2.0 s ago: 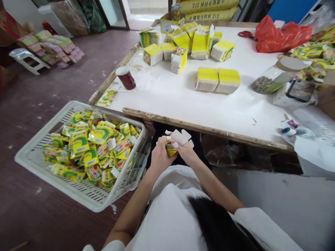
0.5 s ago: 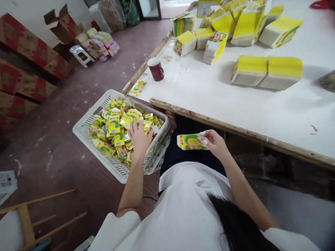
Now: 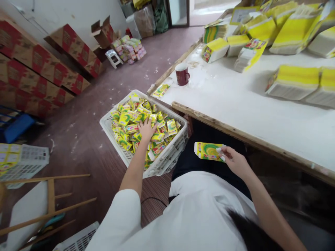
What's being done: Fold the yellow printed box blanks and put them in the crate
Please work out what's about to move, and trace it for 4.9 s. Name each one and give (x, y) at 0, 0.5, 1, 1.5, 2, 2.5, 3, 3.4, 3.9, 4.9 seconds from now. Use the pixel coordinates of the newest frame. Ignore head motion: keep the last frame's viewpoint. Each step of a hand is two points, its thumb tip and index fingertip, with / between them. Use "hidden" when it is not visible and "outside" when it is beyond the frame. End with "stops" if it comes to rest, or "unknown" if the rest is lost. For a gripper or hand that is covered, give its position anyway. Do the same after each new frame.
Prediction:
yellow printed box blank: (209, 151) (211, 152) (209, 149) (212, 145) (197, 141) (213, 141) (222, 145) (216, 147) (214, 148) hidden
left hand: (156, 125)/(150, 119) (156, 130)/(151, 126) (189, 140)/(186, 132) (210, 150)/(198, 131) (185, 131)/(201, 132) (203, 134)/(204, 131) (222, 159)/(219, 137) (219, 158)/(218, 142) (213, 158)/(213, 143) (188, 133)/(185, 134)
right hand: (220, 155)/(218, 152) (223, 154)/(220, 151) (225, 158)/(224, 152) (221, 154)/(224, 152) (205, 157)/(210, 152) (231, 145)/(224, 143) (223, 145)/(225, 131) (216, 151)/(212, 137) (222, 156)/(215, 149) (219, 160)/(221, 153)

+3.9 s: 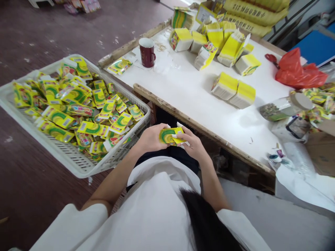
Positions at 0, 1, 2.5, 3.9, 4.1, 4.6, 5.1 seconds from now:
yellow printed box blank: hidden (168, 138) (174, 133) (171, 135) (145, 113) hidden hidden
left hand: (170, 145)/(171, 131) (149, 121)/(146, 122) (176, 147)/(171, 121) (173, 144)/(170, 129) (141, 122)/(144, 115) (153, 123)/(149, 122) (162, 129)/(157, 124)
right hand: (177, 142)/(173, 137) (175, 146)/(177, 140) (181, 138)/(176, 138) (173, 141)/(175, 130) (172, 139)/(178, 130) (173, 146)/(176, 140) (176, 145)/(180, 139)

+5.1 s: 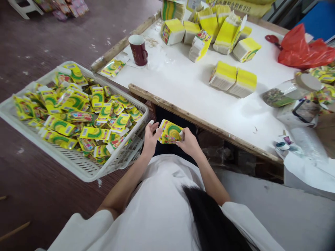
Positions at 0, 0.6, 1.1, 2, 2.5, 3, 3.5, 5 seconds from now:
yellow printed box blank: (172, 130) (159, 131) (167, 130) (176, 136) (174, 134) (172, 133) (99, 103) (99, 103)
yellow printed box blank: hidden hidden hidden hidden hidden hidden (170, 135) (160, 130)
left hand: (161, 127)/(156, 123) (155, 124)/(164, 123) (160, 127)/(161, 123) (176, 144)/(175, 129) (170, 143)/(170, 128) (173, 144)/(170, 129) (151, 123)/(148, 122) (152, 126)/(165, 122)
right hand: (177, 142)/(181, 136) (166, 148)/(170, 140) (182, 133)/(178, 132) (176, 132)/(174, 122) (178, 136)/(174, 121) (173, 141)/(173, 130) (177, 143)/(179, 137) (170, 144)/(171, 142)

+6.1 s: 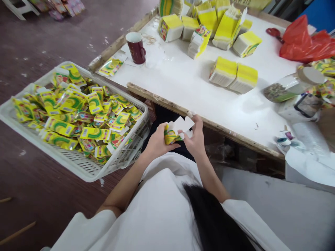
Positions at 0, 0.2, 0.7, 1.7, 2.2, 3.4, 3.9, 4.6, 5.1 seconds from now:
yellow printed box blank: (175, 131) (177, 136) (175, 132) (110, 103) stops
yellow printed box blank: hidden hidden hidden (169, 133) (170, 133) (159, 131) (177, 130) (172, 134) (171, 133)
left hand: (180, 147)/(171, 126) (181, 147)/(176, 130) (168, 143)/(170, 126) (138, 119)/(144, 120) (157, 125)/(153, 123) unknown
right hand: (179, 131)/(186, 116) (174, 131)/(171, 123) (176, 135)/(174, 119) (179, 140)/(181, 135) (178, 140)/(179, 135) (162, 146)/(169, 134) (182, 132)/(175, 134) (170, 136)/(167, 125) (173, 137)/(167, 132)

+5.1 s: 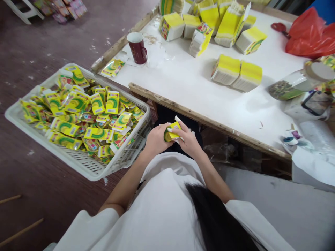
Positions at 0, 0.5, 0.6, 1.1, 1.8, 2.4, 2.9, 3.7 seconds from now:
yellow printed box blank: (173, 132) (159, 120) (137, 114) (131, 105) stops
yellow printed box blank: hidden (172, 131) (170, 131) (171, 132) (163, 128) (174, 131) (177, 134) (172, 132)
left hand: (173, 141)/(171, 126) (162, 130)/(155, 117) (141, 121)/(141, 114) (167, 130)/(162, 126) (162, 127)/(163, 124) (178, 145)/(172, 124) (179, 143)/(174, 126) (174, 142)/(171, 126)
right hand: (175, 136)/(169, 131) (173, 138)/(176, 124) (177, 137)/(178, 130) (180, 139)/(180, 136) (168, 137)/(172, 129) (180, 133)/(179, 126) unknown

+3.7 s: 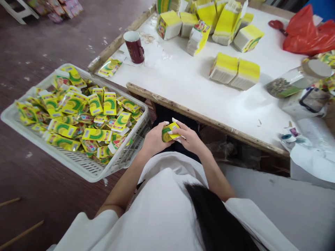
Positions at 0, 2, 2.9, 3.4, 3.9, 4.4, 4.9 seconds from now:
yellow printed box blank: (171, 132) (125, 108) stops
yellow printed box blank: hidden (163, 129) (177, 135) (174, 131) (171, 132) (119, 121) (119, 121)
left hand: (173, 142)/(169, 125) (167, 131)/(163, 126) (180, 144)/(175, 126) (171, 140)/(170, 124) (171, 142)/(169, 127) (152, 126)/(150, 121) (166, 132)/(162, 127)
right hand: (177, 137)/(169, 134) (168, 139)/(172, 131) (175, 130)/(174, 122) (178, 132)/(176, 117) (175, 139)/(171, 132) (178, 138)/(179, 133) (179, 137)/(180, 132)

